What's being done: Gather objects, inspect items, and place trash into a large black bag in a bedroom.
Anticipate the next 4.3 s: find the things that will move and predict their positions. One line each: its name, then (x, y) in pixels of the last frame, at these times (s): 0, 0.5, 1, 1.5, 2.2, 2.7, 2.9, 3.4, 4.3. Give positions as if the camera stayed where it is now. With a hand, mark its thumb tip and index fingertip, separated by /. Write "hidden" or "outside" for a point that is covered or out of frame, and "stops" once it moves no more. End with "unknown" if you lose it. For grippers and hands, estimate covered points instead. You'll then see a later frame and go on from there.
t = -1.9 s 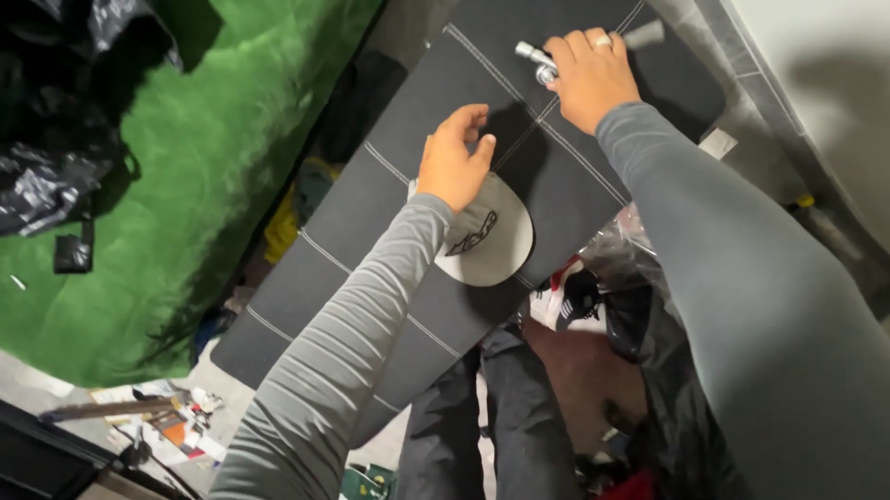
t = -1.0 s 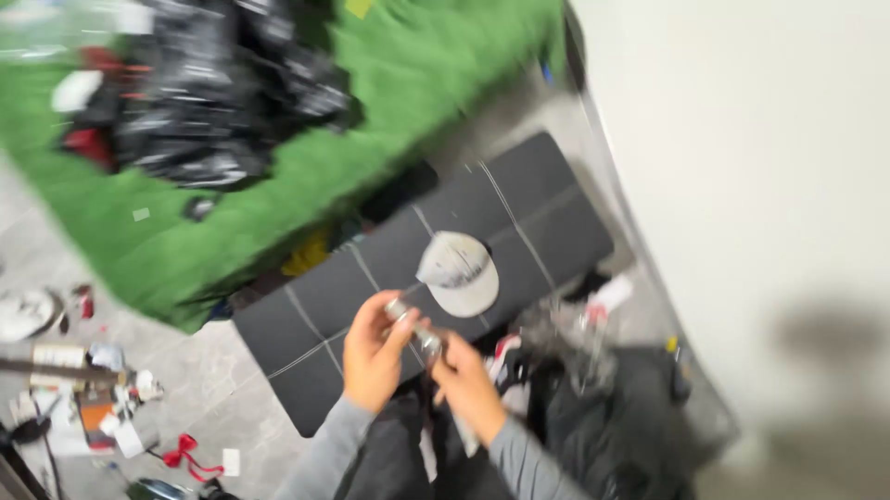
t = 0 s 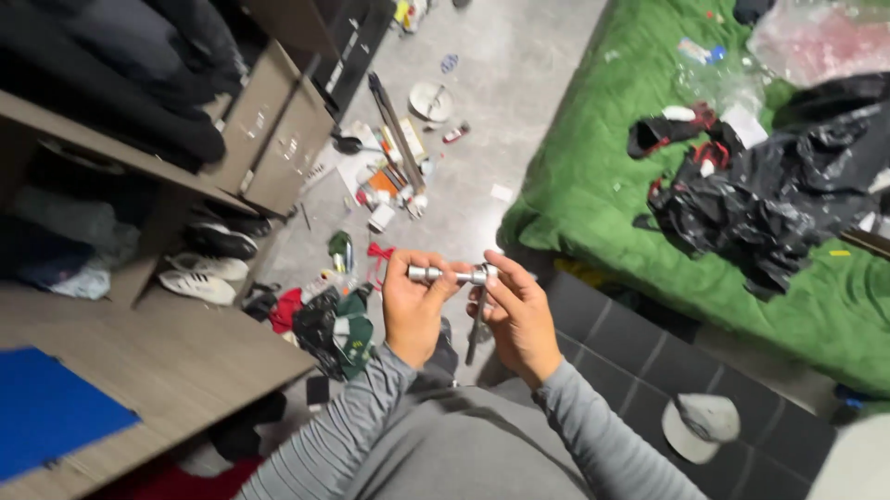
chrome ratchet wrench: (473, 283) (406, 102) outside outside outside outside outside outside outside
left hand: (451, 276)/(427, 267) (391, 127)/(368, 130) outside outside outside outside outside outside outside
right hand: (491, 280)/(486, 253) (448, 139)/(444, 119) outside outside outside outside outside outside outside

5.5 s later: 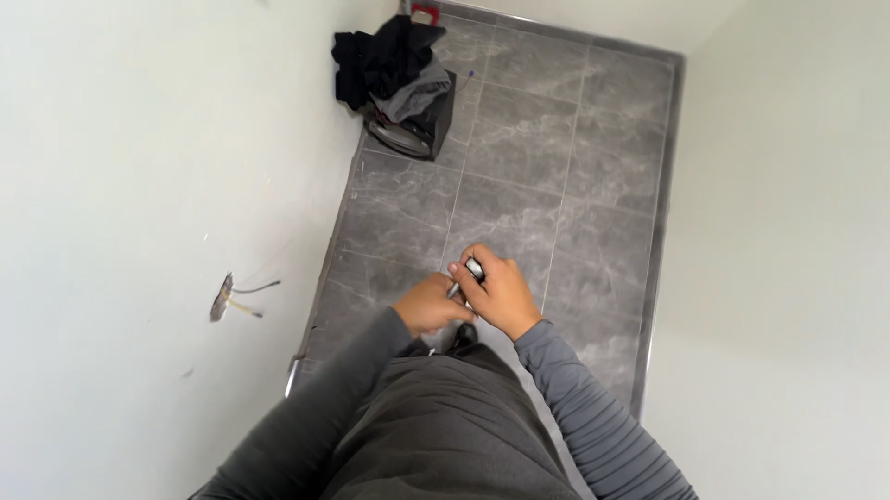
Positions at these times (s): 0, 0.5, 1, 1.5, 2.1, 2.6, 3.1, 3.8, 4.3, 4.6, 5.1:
chrome ratchet wrench: (469, 275) (437, 63) outside (382, 36) (395, 27) (395, 27) hidden hidden hidden hidden hidden
left hand: (467, 311)/(458, 303) (430, 113)/(422, 123) (401, 51)/(387, 40) (391, 77)/(373, 71) (432, 101)/(417, 109) (453, 188)/(440, 205) (505, 353)/(501, 366) outside outside outside outside
right hand: (453, 268)/(463, 272) (440, 100)/(436, 95) (403, 20)/(403, 17) (395, 66)/(390, 56) (441, 85)/(436, 91) (415, 144)/(406, 153) (412, 307)/(399, 316) outside outside outside outside

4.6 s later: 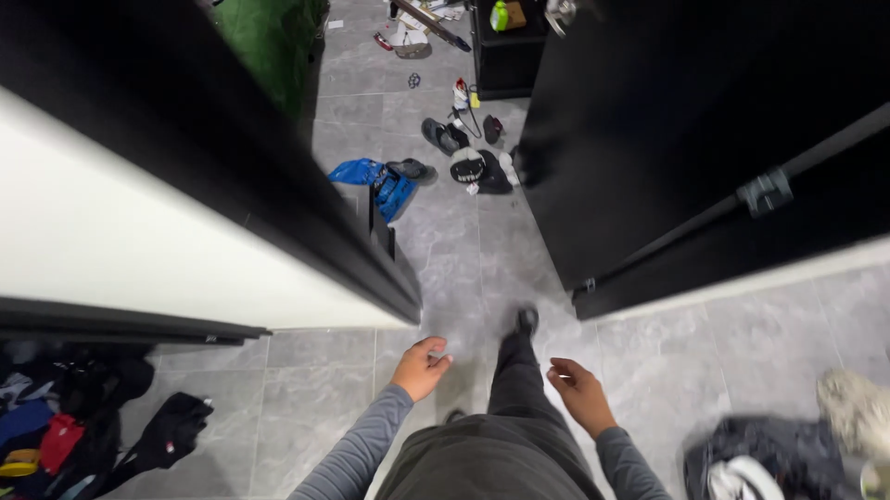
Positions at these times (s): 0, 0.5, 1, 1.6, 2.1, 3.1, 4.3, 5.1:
left hand: (450, 357)/(444, 342) (453, 191)/(445, 190) (388, 85)/(382, 88) (323, 18)/(316, 25) outside outside outside outside
right hand: (550, 374)/(551, 361) (515, 159)/(512, 159) (438, 54)/(436, 58) outside outside outside outside outside

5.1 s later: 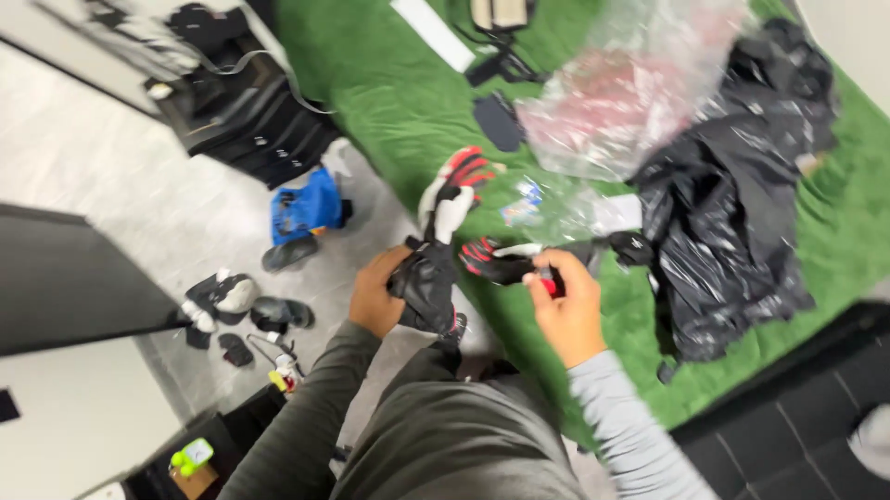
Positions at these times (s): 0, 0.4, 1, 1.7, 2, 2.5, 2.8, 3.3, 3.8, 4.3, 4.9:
black, red and white motorcycle glove: (439, 243) (400, 273) (356, 343) (288, 377) (282, 382) (265, 385) (278, 363) (271, 387) (288, 384) (297, 378) (256, 393)
black, red and white motorcycle glove: (517, 262) (431, 357) (398, 394) (347, 396) (339, 407) (339, 477) (341, 470) (356, 462) (365, 454) (367, 456) (326, 468)
left hand: (399, 283)/(407, 251) (363, 302)/(373, 275) (331, 368)/(324, 350) (285, 388)/(273, 375) (263, 393)/(264, 374) (243, 410)/(235, 390) (258, 424)/(267, 428) (244, 414)/(215, 388) (282, 463)/(223, 392) (284, 442)/(263, 405) (254, 473)/(204, 437)
right hand: (533, 274)/(544, 262) (387, 300)/(366, 274) (332, 344)/(331, 333) (289, 407)/(287, 404) (288, 409)/(279, 407) (265, 491)/(228, 465) (293, 447)/(270, 444) (307, 449)/(296, 452) (310, 429)/(306, 415) (308, 428)/(307, 414) (259, 428)/(254, 416)

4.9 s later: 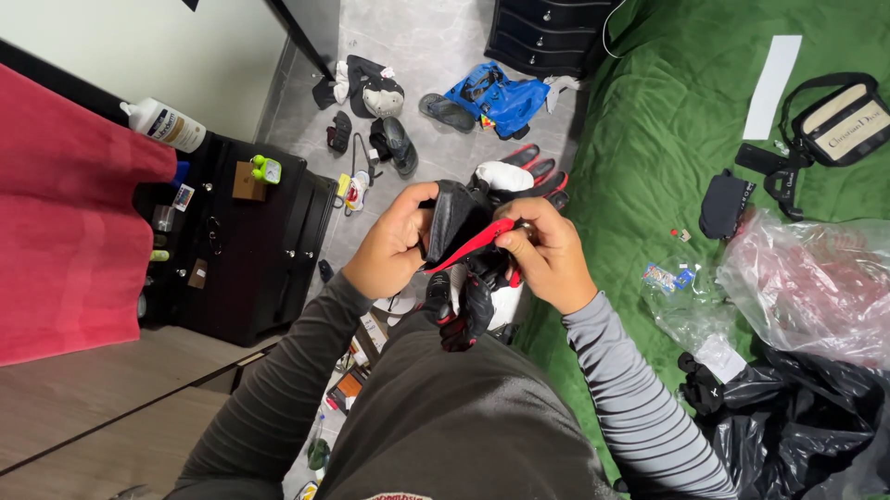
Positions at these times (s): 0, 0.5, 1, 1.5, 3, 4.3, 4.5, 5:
black, red and white motorcycle glove: (487, 201) (428, 125) (383, 25) outside outside outside outside outside
black, red and white motorcycle glove: (476, 303) (420, 230) (443, 107) outside outside outside outside outside
left hand: (434, 251)/(445, 191) (417, 186)/(403, 136) (355, 38)/(371, 16) outside outside outside outside outside
right hand: (501, 232)/(507, 220) (427, 160)/(440, 117) (506, 28)/(516, 4) outside outside outside outside outside

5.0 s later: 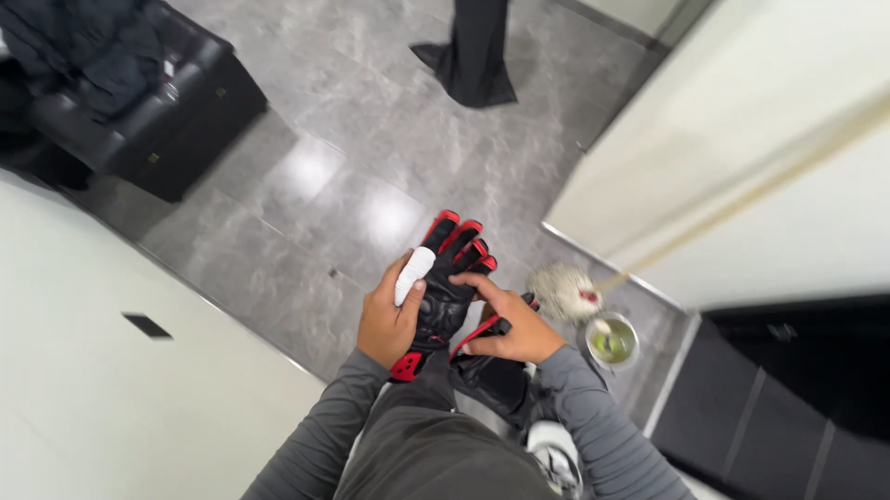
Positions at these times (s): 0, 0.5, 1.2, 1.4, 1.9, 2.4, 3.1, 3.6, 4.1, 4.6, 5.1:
black, red and white motorcycle glove: (442, 287) (400, 26) outside outside outside outside outside outside outside outside hidden
black, red and white motorcycle glove: (498, 368) (447, 101) outside outside outside outside outside outside outside outside outside
left hand: (421, 282)/(411, 252) (387, 34)/(379, 13) outside outside outside outside outside outside outside outside outside
right hand: (473, 351)/(456, 277) (427, 82)/(415, 23) outside outside outside outside outside outside outside outside outside

